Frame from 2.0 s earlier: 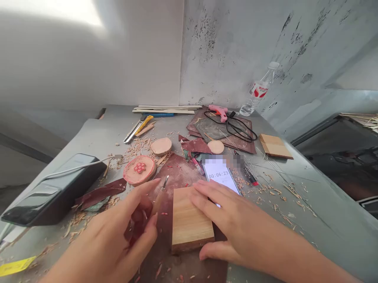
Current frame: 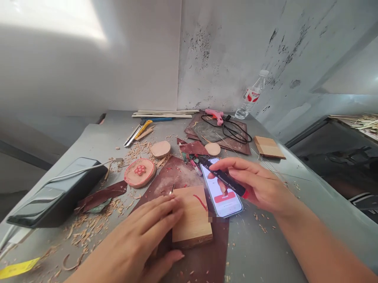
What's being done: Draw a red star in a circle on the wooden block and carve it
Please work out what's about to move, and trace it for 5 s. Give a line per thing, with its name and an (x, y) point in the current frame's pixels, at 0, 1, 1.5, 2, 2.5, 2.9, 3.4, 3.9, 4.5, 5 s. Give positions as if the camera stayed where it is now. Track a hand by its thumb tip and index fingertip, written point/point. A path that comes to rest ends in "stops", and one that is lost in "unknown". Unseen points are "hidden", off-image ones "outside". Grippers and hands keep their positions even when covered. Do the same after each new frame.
black marker with red end: (221, 175) (211, 190) (200, 183) (196, 186) (214, 189) (205, 196) (207, 180) (205, 181) (204, 193) (207, 191)
wooden-handled carving knife: (172, 193) (162, 205) (162, 205) (162, 205) (162, 205) (162, 205) (162, 205) (162, 205) (162, 205) (159, 219)
left hand: (178, 246)/(181, 211) (163, 250)/(186, 240) (163, 249)/(189, 236) (162, 248)/(189, 235) (166, 243)/(189, 231) (179, 245)/(174, 203) (183, 246)/(172, 193) (184, 245)/(173, 195) (182, 248)/(175, 196) (157, 253)/(157, 256)
right hand: (224, 169)/(212, 172) (198, 191)/(199, 191) (185, 187)/(185, 189) (180, 192)/(181, 193) (197, 194)/(197, 199) (190, 203)/(187, 207) (192, 179)/(196, 187) (189, 181)/(194, 190) (184, 197)/(196, 205) (189, 194)/(199, 202)

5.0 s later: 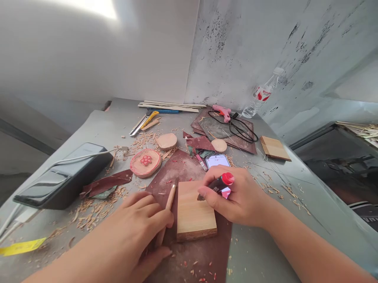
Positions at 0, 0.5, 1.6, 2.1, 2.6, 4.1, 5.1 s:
black marker with red end: (216, 186) (221, 180) (218, 183) (220, 183) (218, 180) (215, 176) (215, 180)
left hand: (162, 243)/(163, 246) (205, 211)/(196, 225) (221, 193)/(231, 173) (224, 193)/(229, 176) (220, 188)/(213, 195) (214, 182)/(205, 196) (217, 181)/(202, 199)
right hand: (199, 188)/(209, 197) (203, 184)/(206, 181) (209, 187)/(214, 199) (216, 192)/(218, 205) (212, 189)/(205, 199) (210, 188)/(203, 196) (209, 192)/(211, 201)

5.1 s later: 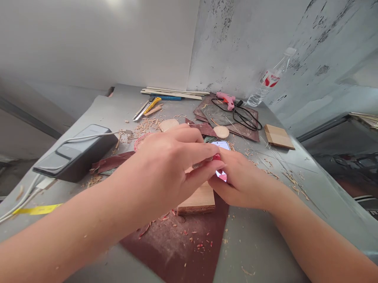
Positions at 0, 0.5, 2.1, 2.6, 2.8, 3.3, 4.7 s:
black marker with red end: (216, 159) (215, 158) (212, 157) (207, 159) (206, 160) (202, 164) (210, 156)
right hand: (209, 170)/(211, 177) (209, 169)/(211, 177) (198, 162)/(200, 160) (194, 165)/(194, 163) (192, 166)/(192, 165) (189, 171)/(189, 170) (198, 162)/(198, 161)

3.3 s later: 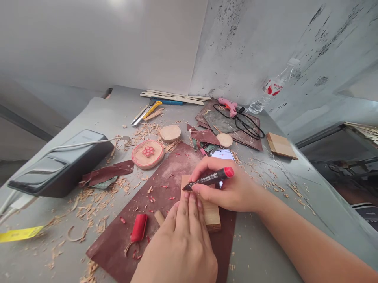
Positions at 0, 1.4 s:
black marker with red end: (209, 179) (217, 170)
right hand: (194, 188)/(194, 186) (203, 176)/(203, 176)

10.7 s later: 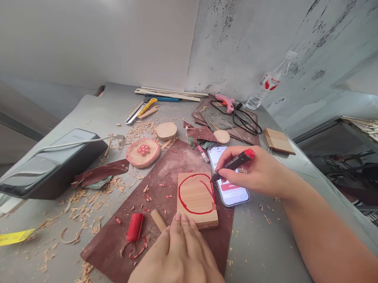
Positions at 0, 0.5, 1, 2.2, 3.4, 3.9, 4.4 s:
square wooden block: (197, 199) (197, 199) hidden (212, 172) (170, 130) (189, 142) (192, 146)
black marker with red end: (233, 165) (240, 154) (250, 147) (257, 144) (253, 146) (249, 151) (244, 155)
right hand: (219, 172)/(220, 174) (222, 156)/(222, 159) (231, 147)/(230, 146) (240, 140)/(238, 142) (236, 142)/(236, 143) (233, 146)/(224, 138) (231, 150)/(221, 141)

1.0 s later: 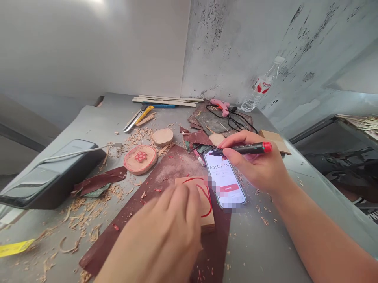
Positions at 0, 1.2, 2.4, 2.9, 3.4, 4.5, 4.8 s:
square wooden block: hidden (205, 175) (165, 136) (182, 148) (185, 151) (176, 160) (175, 162)
black marker with red end: (240, 149) (247, 147) (243, 148) (240, 154) (236, 157) (197, 198) (192, 202)
right hand: (222, 150)/(222, 150) (231, 144)/(229, 145) (227, 145)/(227, 146) (225, 149)/(216, 142) (223, 153)/(213, 145) (189, 257)/(199, 240) (186, 259)/(200, 249)

